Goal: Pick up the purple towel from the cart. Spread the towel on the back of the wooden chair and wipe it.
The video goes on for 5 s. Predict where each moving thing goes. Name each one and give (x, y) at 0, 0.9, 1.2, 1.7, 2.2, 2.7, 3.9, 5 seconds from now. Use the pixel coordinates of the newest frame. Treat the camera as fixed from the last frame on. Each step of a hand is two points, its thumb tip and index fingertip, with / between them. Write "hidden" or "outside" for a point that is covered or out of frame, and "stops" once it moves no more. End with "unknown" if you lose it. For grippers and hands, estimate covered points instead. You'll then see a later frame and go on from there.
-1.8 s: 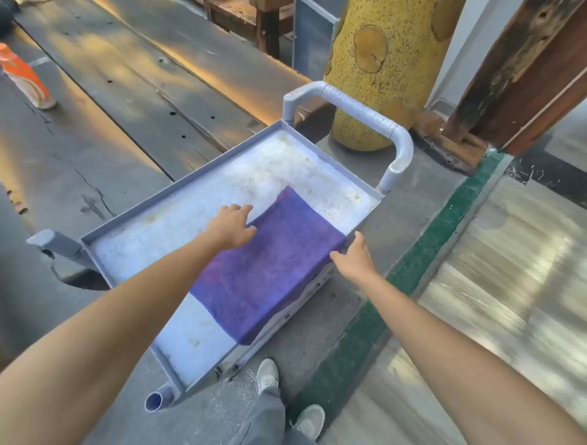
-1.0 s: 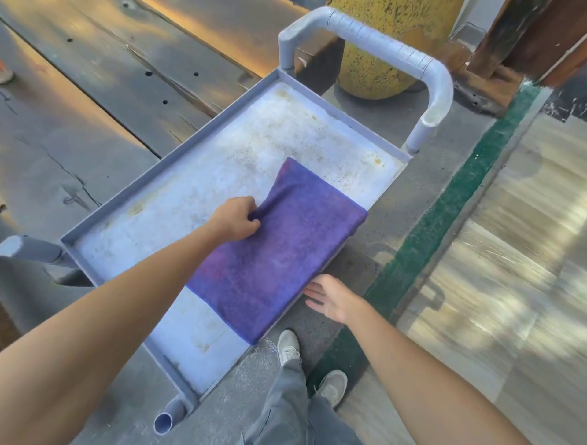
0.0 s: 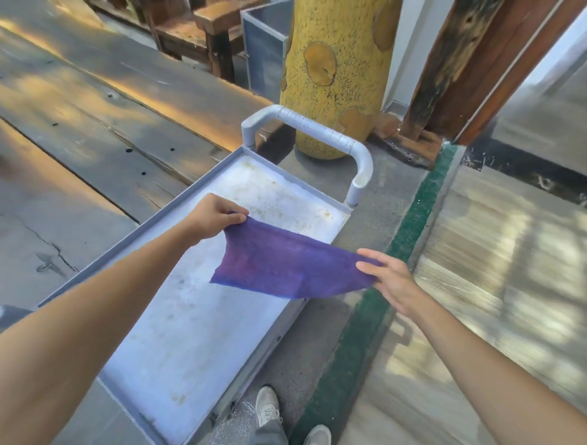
purple towel: (292, 263) (432, 114) (469, 68) (435, 29) outside outside outside outside
left hand: (242, 218)/(246, 215) (370, 52)/(368, 54) (400, 20)/(404, 21) outside/(374, 1) outside outside outside outside
right hand: (357, 267)/(357, 254) (523, 120)/(529, 120) (545, 77)/(549, 80) (496, 23)/(491, 22) outside outside outside outside

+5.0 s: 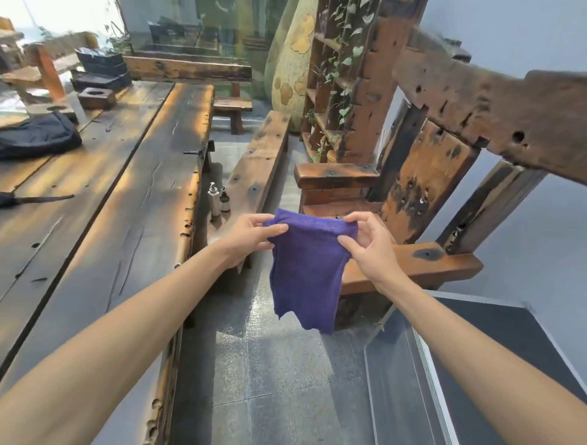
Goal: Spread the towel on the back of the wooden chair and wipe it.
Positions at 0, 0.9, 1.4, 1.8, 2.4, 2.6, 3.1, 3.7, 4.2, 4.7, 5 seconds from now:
purple towel: (309, 269) (316, 159) (334, 110) (338, 82) (361, 55) (375, 44) (408, 20) (419, 51) (414, 49) stops
left hand: (286, 228)/(288, 224) (305, 107)/(310, 109) (325, 70)/(330, 71) (336, 48)/(339, 49) (366, 20)/(368, 23) (380, 10)/(382, 13) outside (435, 22)/(443, 18) (428, 17)/(428, 34) (407, 46)/(428, 35) (406, 46)/(426, 35)
right hand: (343, 242)/(346, 226) (356, 119)/(353, 119) (368, 77)/(365, 76) (369, 54)/(366, 56) (390, 26)/(387, 26) (400, 13)/(398, 13) outside (432, 28)/(442, 19) (424, 26)/(428, 29) (408, 44)/(428, 32) (410, 41)/(427, 32)

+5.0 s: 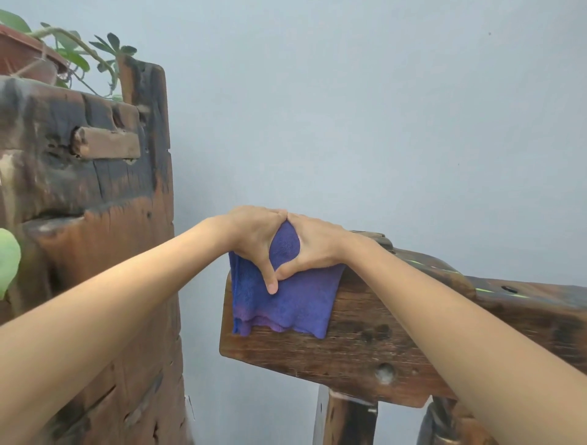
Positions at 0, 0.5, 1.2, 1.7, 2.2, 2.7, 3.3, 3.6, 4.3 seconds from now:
purple towel: (288, 289) (297, 289) (338, 298) (356, 299) (382, 306) (415, 315) (438, 322) (452, 326) (490, 337)
left hand: (282, 293)/(281, 235) (331, 285)/(330, 235) (372, 293)/(349, 212) (394, 292)/(374, 214) (424, 300)/(399, 231) (467, 315)/(436, 254) (489, 325)/(450, 257) (501, 330)/(453, 270) (533, 339)/(489, 260)
right hand: (269, 269)/(275, 226) (299, 215)/(288, 217) (340, 234)/(341, 215) (360, 234)/(370, 217) (391, 241)/(391, 226) (429, 254)/(420, 247) (459, 272)/(446, 255) (470, 274)/(443, 256) (506, 280)/(469, 262)

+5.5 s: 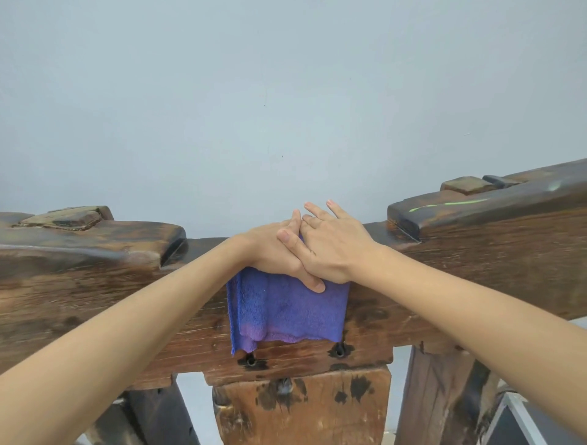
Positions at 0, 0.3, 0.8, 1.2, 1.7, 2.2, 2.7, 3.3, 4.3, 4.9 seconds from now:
purple towel: (288, 301) (317, 299) (346, 291) (349, 287) (356, 283) (383, 265) (407, 274) (417, 272) (462, 257) (462, 263)
left hand: (326, 289)/(303, 206) (357, 285)/(337, 207) (390, 286)/(386, 218) (397, 275)/(383, 237) (380, 226)/(392, 228) (388, 203)/(392, 202) (444, 230)/(433, 216) (438, 234)/(434, 221) (483, 258)/(423, 170) (468, 253)/(441, 197)
right hand: (283, 236)/(298, 218) (317, 231)/(326, 216) (359, 227)/(374, 220) (394, 243)/(397, 224) (407, 243)/(420, 256) (440, 208)/(454, 215) (417, 189)/(414, 160) (384, 195)/(401, 221) (452, 193)/(447, 149) (426, 210)/(413, 195)

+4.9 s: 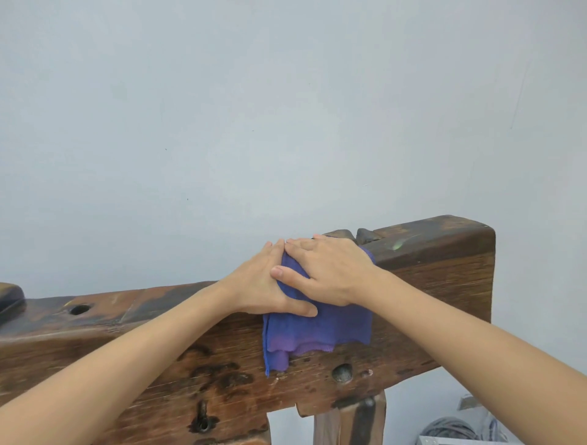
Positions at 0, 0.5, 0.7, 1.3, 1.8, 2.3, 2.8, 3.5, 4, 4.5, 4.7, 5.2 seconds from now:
purple towel: (316, 321) (339, 316) (351, 311) (399, 297) (457, 277) (468, 281) (522, 262) (458, 246) (454, 260) (412, 265) (380, 273) (332, 283)
left hand: (318, 311)/(306, 252) (345, 304)/(315, 227) (358, 299)/(321, 220) (411, 286)/(368, 211) (478, 266)/(477, 246) (474, 257)/(475, 241) (485, 228)/(478, 237) (417, 209)/(409, 201) (391, 216)/(385, 226) (335, 216)/(318, 242) (316, 211)/(320, 254) (258, 204)/(266, 233)
right hand: (274, 270)/(286, 248) (304, 256)/(304, 236) (318, 250)/(312, 226) (376, 232)/(358, 215) (442, 207)/(422, 209) (462, 208)/(448, 218) (527, 249)/(530, 246) (475, 196)/(475, 177) (407, 216)/(403, 216) (362, 227)/(368, 218) (325, 238)/(337, 220) (272, 254)/(278, 237)

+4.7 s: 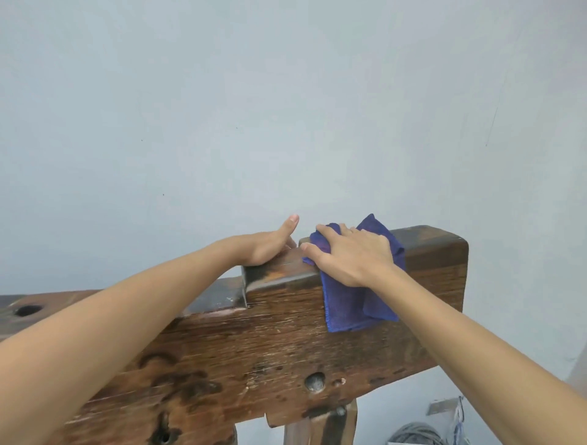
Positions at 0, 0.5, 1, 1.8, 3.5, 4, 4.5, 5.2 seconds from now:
purple towel: (358, 281) (309, 290) (262, 301) (170, 336) outside outside outside outside
left hand: (297, 215)/(299, 258) (237, 204)/(245, 234) (164, 241)/(182, 265) (18, 214)/(71, 241) outside outside outside outside
right hand: (304, 243)/(317, 225) (248, 257)/(257, 239) (199, 278)/(222, 265) (89, 292)/(110, 274) outside outside outside outside

